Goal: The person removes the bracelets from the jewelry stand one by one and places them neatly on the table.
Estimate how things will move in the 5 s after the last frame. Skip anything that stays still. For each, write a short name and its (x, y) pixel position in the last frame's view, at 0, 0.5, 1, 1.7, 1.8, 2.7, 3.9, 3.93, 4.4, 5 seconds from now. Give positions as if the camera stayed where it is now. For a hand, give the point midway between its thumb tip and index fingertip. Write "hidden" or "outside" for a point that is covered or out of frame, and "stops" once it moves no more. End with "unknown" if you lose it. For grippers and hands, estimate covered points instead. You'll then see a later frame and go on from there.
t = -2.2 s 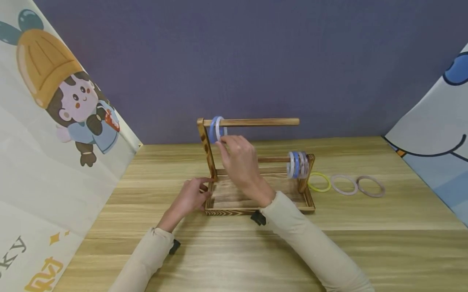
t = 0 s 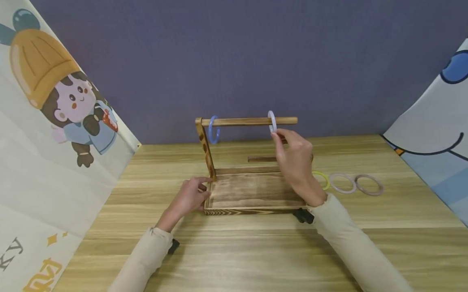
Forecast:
white bracelet: (273, 123) (289, 122) (306, 124) (328, 141) (332, 143) (336, 185) (325, 203) stops
right hand: (275, 132) (293, 131) (312, 131) (341, 142) (345, 145) (351, 186) (340, 204) stops

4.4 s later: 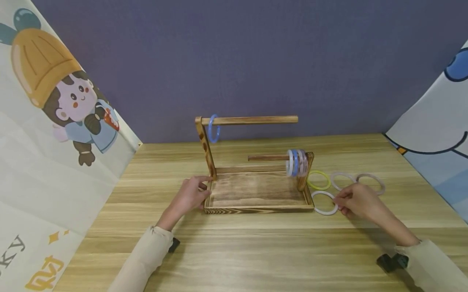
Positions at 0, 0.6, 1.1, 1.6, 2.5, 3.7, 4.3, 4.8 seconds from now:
blue bracelet: (214, 128) (214, 128) (214, 128) (214, 128) (213, 127) (220, 128) (233, 125) (248, 120)
right hand: (337, 205) (338, 204) (326, 173) (260, 153) (208, 134) (213, 136) (233, 130) (249, 123)

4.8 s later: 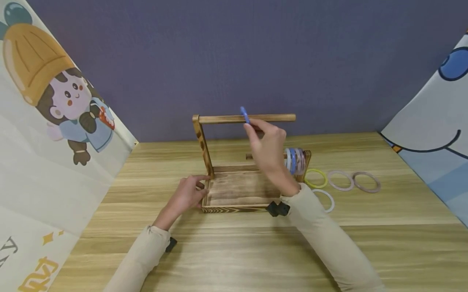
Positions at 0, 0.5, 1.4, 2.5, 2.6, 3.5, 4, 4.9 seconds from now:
blue bracelet: (246, 118) (264, 120) (286, 124) (313, 133) (318, 138) (346, 175) (355, 194) (353, 207)
right hand: (247, 121) (266, 122) (294, 122) (325, 131) (330, 135) (359, 175) (369, 195) (369, 206)

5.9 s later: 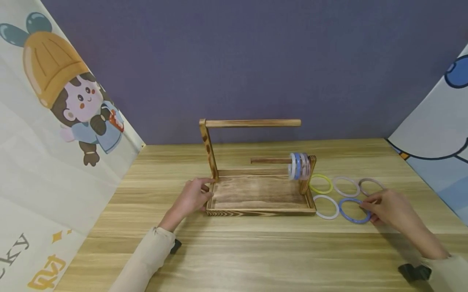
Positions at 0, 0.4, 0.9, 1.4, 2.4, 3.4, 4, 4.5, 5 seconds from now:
white bracelet: (292, 166) (292, 166) (292, 166) (292, 166) (291, 164) (274, 167) (263, 167) (249, 171) (259, 192)
right hand: (365, 207) (365, 207) (365, 200) (319, 186) (295, 176) (286, 171) (274, 172) (261, 173) (273, 195)

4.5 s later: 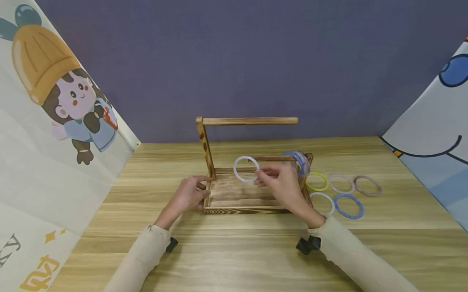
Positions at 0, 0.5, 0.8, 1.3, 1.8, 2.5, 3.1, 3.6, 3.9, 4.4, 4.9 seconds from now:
white bracelet: (246, 169) (257, 190) (278, 201) (328, 199) (371, 198) (383, 206) (381, 212) (380, 212) stops
right hand: (258, 171) (270, 193) (293, 203) (345, 203) (388, 203) (401, 212) (400, 220) unknown

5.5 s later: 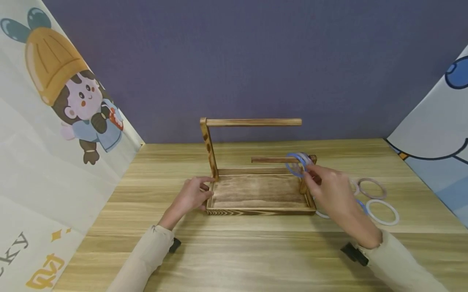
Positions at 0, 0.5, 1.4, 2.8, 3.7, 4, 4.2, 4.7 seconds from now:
blue bracelet: (296, 165) (292, 164) (279, 165) (245, 178) (283, 212) (299, 225) (309, 232) (324, 236)
right hand: (308, 172) (305, 179) (286, 173) (253, 187) (296, 221) (314, 233) (325, 239) (342, 243)

